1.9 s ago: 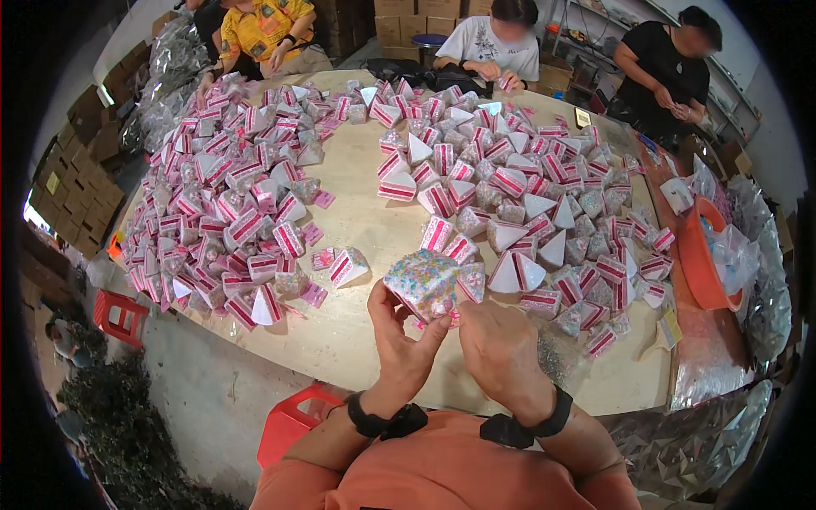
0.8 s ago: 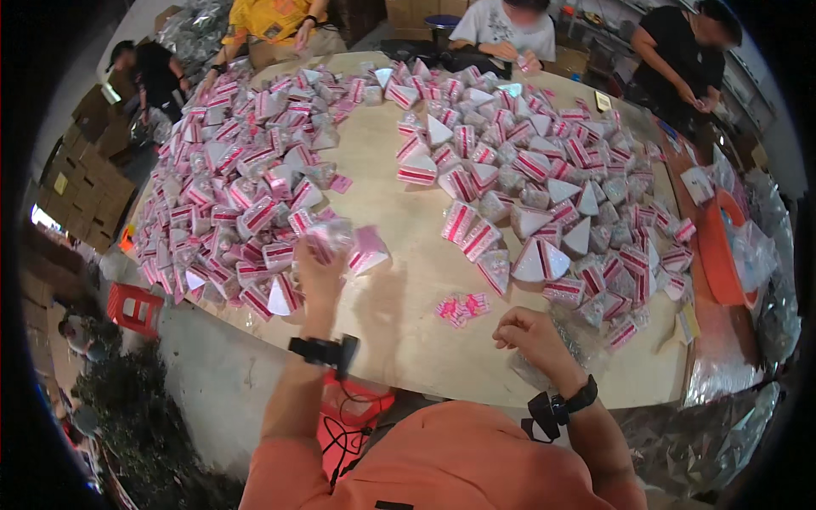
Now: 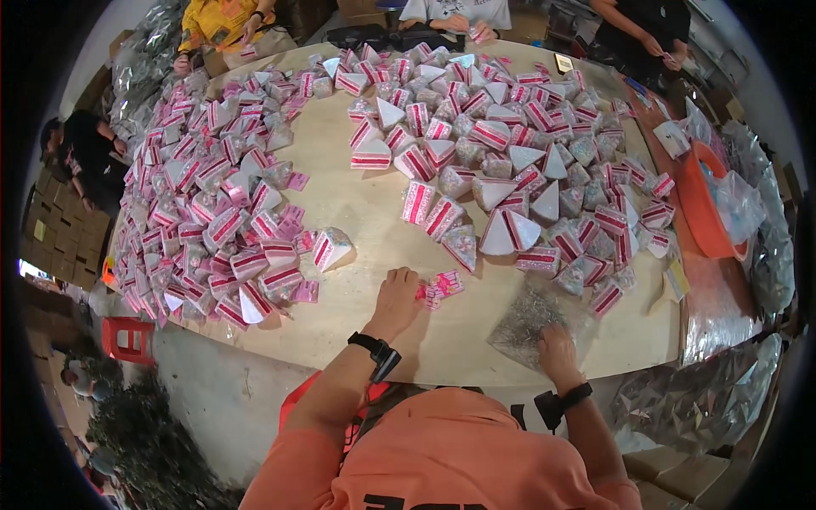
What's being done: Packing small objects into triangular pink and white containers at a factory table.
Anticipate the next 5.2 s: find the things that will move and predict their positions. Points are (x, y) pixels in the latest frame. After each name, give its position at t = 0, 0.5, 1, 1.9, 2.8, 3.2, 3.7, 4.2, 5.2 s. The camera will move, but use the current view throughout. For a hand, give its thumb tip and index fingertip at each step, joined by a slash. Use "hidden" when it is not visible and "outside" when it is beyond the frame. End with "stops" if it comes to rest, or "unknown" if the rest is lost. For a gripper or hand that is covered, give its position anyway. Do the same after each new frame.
pink hang tag with string loop: (447, 283) (447, 283) (456, 278) (448, 287) (446, 302) (444, 305) (445, 305) (444, 305) (458, 307)
left hand: (421, 300)/(417, 282) (411, 296)/(410, 280) (447, 282)/(442, 269) (444, 295)/(447, 297) (443, 311)/(444, 313) (443, 313)/(444, 315) (442, 313)/(443, 315) (441, 313)/(441, 314) (451, 313)/(455, 314)
right hand: (545, 343)/(544, 337) (541, 343)/(544, 332) (550, 339)/(548, 335) (565, 330)/(564, 328) (569, 332)/(567, 331) (568, 333)/(567, 328) (569, 336)/(565, 328) (568, 331)/(568, 320) (562, 339)/(560, 333)

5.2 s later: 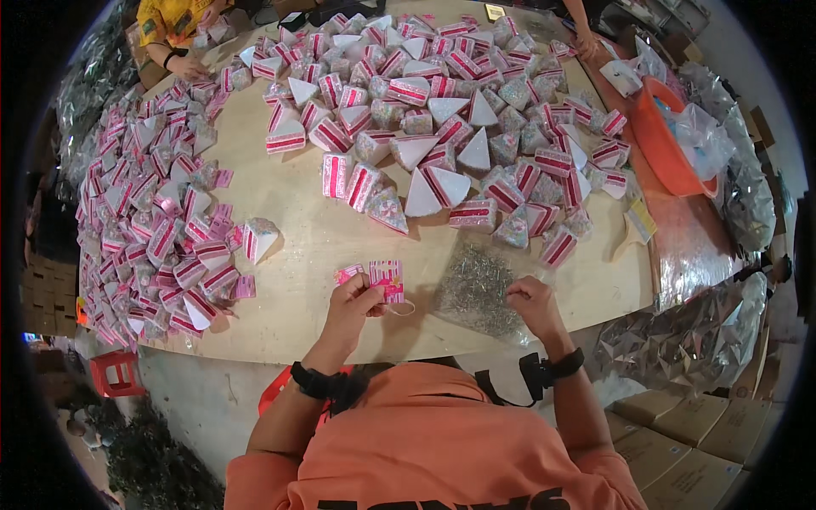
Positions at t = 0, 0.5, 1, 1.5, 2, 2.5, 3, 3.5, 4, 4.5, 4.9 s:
pink hang tag with string loop: (386, 279) (387, 281) (389, 284) (394, 265) (399, 263) (409, 245) (419, 258) (427, 250) (466, 294) (470, 318) (473, 337)
left hand: (379, 287)/(384, 288) (379, 289)/(385, 290) (382, 290)/(385, 292) (386, 274)/(388, 282) (394, 275)/(400, 275) (408, 263)/(416, 256) (417, 274)/(424, 271) (424, 265)/(432, 266) (433, 288)/(427, 281) (426, 287)/(420, 278) (421, 330)/(428, 285)
right hand: (512, 298)/(509, 292) (512, 295)/(508, 294) (521, 290)/(522, 288) (518, 291)/(518, 288) (516, 291)/(515, 290) (499, 281)/(497, 278) (514, 286)/(513, 281) (477, 281)/(476, 274) (463, 272)/(464, 267) (440, 281)/(434, 286) (429, 306)/(430, 317)

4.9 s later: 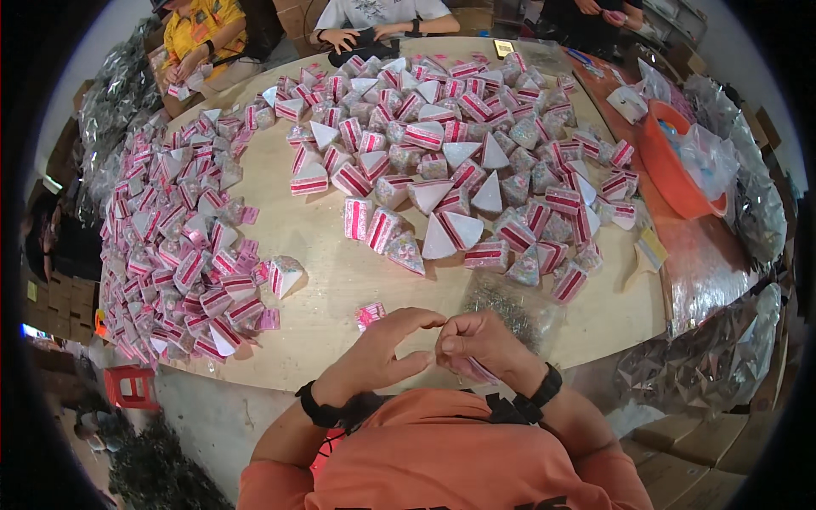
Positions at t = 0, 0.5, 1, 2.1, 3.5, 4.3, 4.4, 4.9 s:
wrapped cake-slice ornament with sprinkles: (405, 252) (405, 252) (405, 252) (405, 252) (403, 281) (353, 275) (349, 275) (319, 290)
left hand: (434, 363)/(441, 323) (429, 329)/(424, 341) (441, 328)/(439, 320) (446, 348)/(438, 352) (410, 279)/(394, 262) (358, 300)/(346, 254) (354, 302)/(337, 253) (344, 310)/(309, 263)
right hand: (442, 342)/(443, 352) (435, 341)/(436, 331) (459, 326)/(453, 323) (450, 353)/(451, 344) (490, 342)/(488, 333) (408, 314)/(400, 292) (403, 314)/(394, 291) (367, 319)/(358, 307)

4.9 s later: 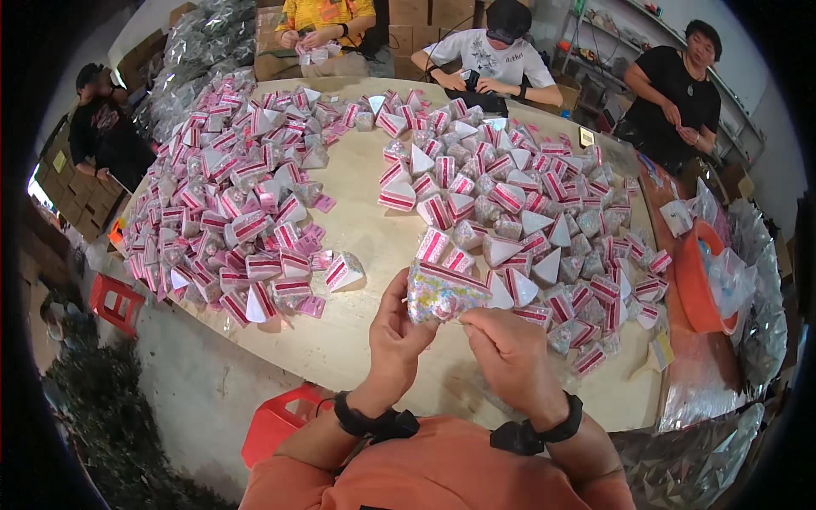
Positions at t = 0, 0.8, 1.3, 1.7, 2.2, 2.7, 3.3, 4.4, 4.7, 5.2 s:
wrapped cake-slice ornament with sprinkles: (442, 293) (441, 304) (442, 301) (441, 300) (437, 302) (444, 302) (451, 297) (445, 301) (443, 301) (447, 309)
left hand: (439, 318)/(411, 269) (444, 332)/(406, 278) (450, 327)/(412, 289) (452, 327)/(412, 291) (450, 328)/(412, 294) (450, 319)/(420, 295) (443, 314)/(423, 290) (450, 322)/(418, 293) (449, 327)/(413, 295) (453, 325)/(421, 301)

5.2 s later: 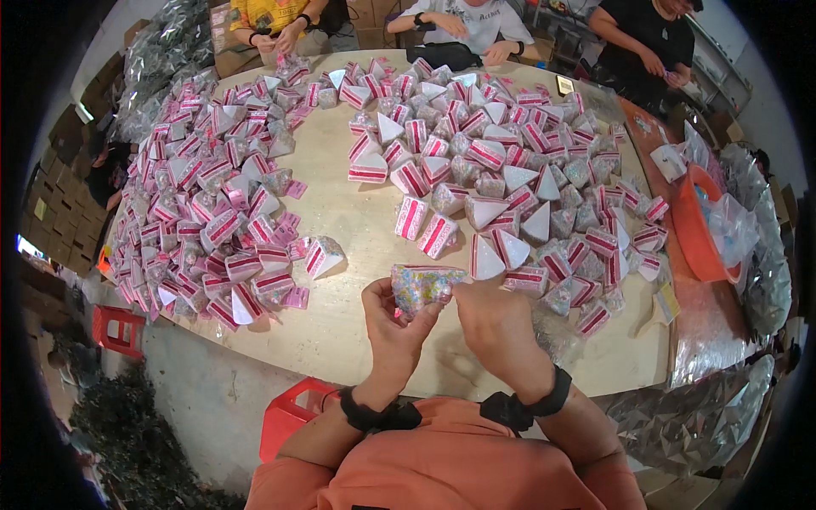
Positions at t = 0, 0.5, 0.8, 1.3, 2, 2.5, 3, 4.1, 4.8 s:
wrapped cake-slice ornament with sprinkles: (425, 288) (422, 294) (416, 298) (405, 300) (373, 304) (358, 301) (361, 306) (288, 257) (288, 257)
pink hang tag with string loop: hidden hidden hidden hidden (423, 357) (411, 349) (419, 354) (329, 221) (329, 221)
left hand: (436, 303)/(400, 280) (430, 303)/(401, 290) (433, 314)/(393, 287) (419, 319)/(381, 289) (386, 324)/(355, 294) (370, 316)/(342, 294) (373, 322)/(346, 298) (415, 327)/(413, 298) (412, 327)/(405, 299)
right hand: (464, 304)/(461, 298) (463, 307)/(460, 300) (457, 309)/(458, 303) (434, 314)/(438, 302) (404, 318)/(408, 308) (387, 311)/(389, 303) (389, 315)/(394, 309) (518, 355)/(520, 350) (529, 351)/(532, 350)

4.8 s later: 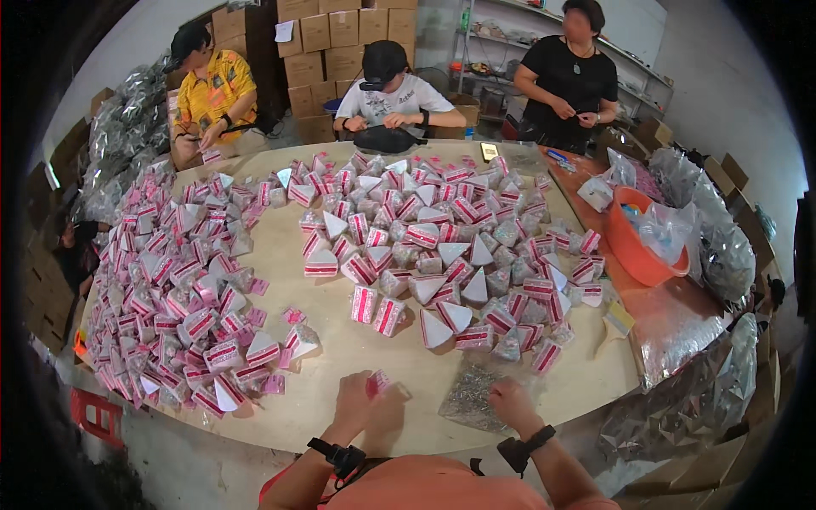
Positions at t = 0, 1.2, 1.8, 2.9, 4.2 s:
pink hang tag with string loop: (377, 384) (358, 364) (372, 369) hidden (394, 428)
left hand: (381, 397)/(370, 374) (359, 370)/(360, 343) (382, 390)/(365, 349) (379, 387)/(375, 382) (375, 408)/(380, 380)
right hand: (491, 397)/(494, 396) (497, 385)/(494, 384) (427, 368)/(427, 364) (393, 373)/(391, 373) (382, 398)/(383, 405)

